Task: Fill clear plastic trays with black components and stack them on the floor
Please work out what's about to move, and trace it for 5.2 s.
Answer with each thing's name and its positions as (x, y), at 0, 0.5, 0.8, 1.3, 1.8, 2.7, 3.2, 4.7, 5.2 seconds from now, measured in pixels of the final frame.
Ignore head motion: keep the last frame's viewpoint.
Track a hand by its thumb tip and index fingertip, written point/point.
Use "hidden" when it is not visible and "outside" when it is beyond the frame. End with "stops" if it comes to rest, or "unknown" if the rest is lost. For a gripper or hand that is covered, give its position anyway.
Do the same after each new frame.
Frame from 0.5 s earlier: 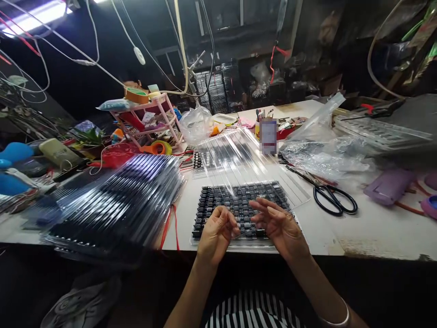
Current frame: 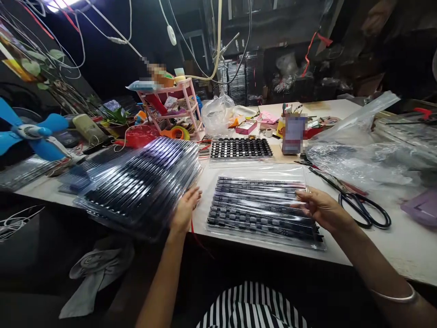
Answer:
clear ribbed plastic tray: (254, 199) (263, 205) (256, 198) (255, 215) (263, 205) (257, 209) (260, 210) stops
left hand: (185, 191)/(186, 188) (205, 191)/(205, 186) (186, 173)/(191, 173) (185, 177)/(186, 178) (205, 192)/(204, 184) (206, 194)/(207, 185) (231, 197)/(228, 181) (238, 198)/(237, 186) (254, 198)/(239, 187)

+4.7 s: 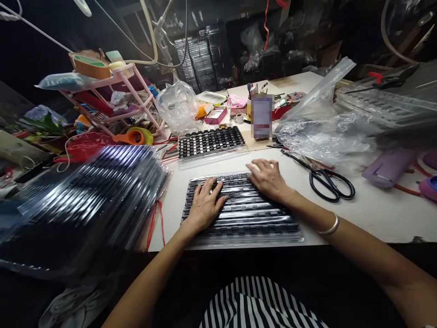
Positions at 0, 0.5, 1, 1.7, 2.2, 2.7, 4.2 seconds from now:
left hand: (212, 197)/(209, 184) (229, 194)/(212, 184) (221, 198)/(219, 184) (196, 201)/(201, 190) (223, 208)/(208, 197) (209, 211)/(210, 192) (177, 215)/(176, 202)
right hand: (236, 175)/(234, 167) (230, 180)/(229, 173) (229, 184)/(225, 175) (257, 181)/(254, 169) (258, 183)/(253, 171) (251, 184)/(248, 173) (266, 200)/(256, 187)

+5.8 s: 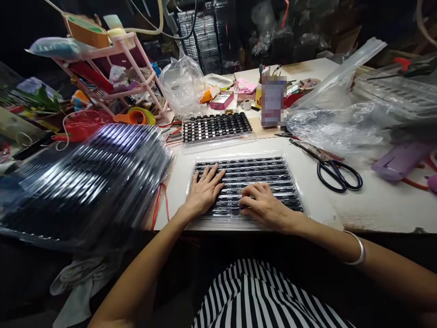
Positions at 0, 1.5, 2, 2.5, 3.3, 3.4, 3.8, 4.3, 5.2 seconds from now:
clear ribbed plastic tray: (244, 188) (241, 188) (238, 187) (234, 175) (234, 154) (232, 150) (100, 118) (86, 167) (86, 167)
left hand: (209, 185)/(211, 172) (204, 196)/(199, 176) (179, 189)/(177, 176) unknown
right hand: (229, 211)/(227, 208) (245, 187)/(245, 164) (267, 173)/(270, 161) (286, 149)/(283, 132) (233, 170)/(230, 162) (236, 170)/(235, 165) (239, 193)/(234, 187) (225, 208)/(224, 211) (246, 192)/(241, 194)

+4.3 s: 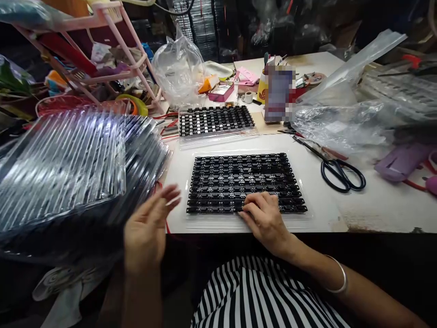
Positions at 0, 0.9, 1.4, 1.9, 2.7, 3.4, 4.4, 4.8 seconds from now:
left hand: (149, 202)/(158, 191) (216, 199)/(222, 195) (211, 176)/(224, 175) (220, 170)/(224, 164) (244, 225)/(238, 227) (223, 181)/(224, 169) (232, 170)/(234, 169) (231, 168)/(231, 171)
right hand: (231, 210)/(229, 212) (253, 193)/(247, 194) (253, 172)/(251, 178) (233, 166)/(233, 169) (239, 215)/(245, 223) (233, 169)/(232, 169) (242, 168)/(239, 170) (253, 161)/(247, 163)

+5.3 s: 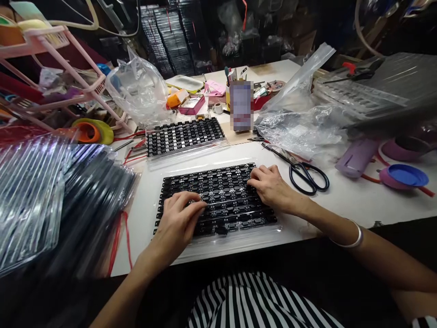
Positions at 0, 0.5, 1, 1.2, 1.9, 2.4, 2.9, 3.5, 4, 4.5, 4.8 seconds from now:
left hand: (188, 210)/(194, 206) (195, 230)/(202, 227) (209, 234)/(208, 230) (206, 232)/(207, 230) (199, 232)/(202, 226) (124, 248)/(129, 243) (131, 239)/(136, 227) (145, 239)/(143, 222) (145, 231)/(144, 216) (145, 215)/(147, 199) (145, 217)/(140, 196)
right hand: (245, 185)/(237, 189) (251, 187)/(244, 189) (230, 217)/(234, 220) (228, 215)/(230, 218) (226, 231)/(223, 235) (218, 211)/(221, 215) (251, 193)/(248, 189) (261, 195)/(254, 186) (260, 192)/(254, 183) (255, 190)/(252, 183) (254, 192)/(256, 184)

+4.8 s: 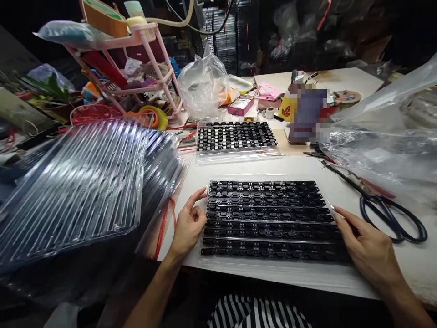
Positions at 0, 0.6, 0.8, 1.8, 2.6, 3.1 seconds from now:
clear ribbed plastic tray: (270, 220) (269, 220) (271, 219) (265, 219) (293, 240) (293, 240)
clear ribbed plastic tray: (82, 187) (82, 187) (82, 187) (132, 123) (234, 156) (269, 198)
batch of black components: (270, 217) (268, 218) (270, 219) (276, 225) (292, 235) (292, 235)
left hand: (194, 213)/(192, 190) (195, 212)/(193, 191) (194, 211)/(194, 196) (147, 224)/(135, 220) (203, 242)/(194, 217) (184, 228)/(185, 206)
right hand: (321, 219)/(319, 208) (323, 221)/(320, 210) (324, 220)/(320, 209) (329, 220)/(315, 210) (388, 196)/(373, 172) (380, 248)/(343, 221)

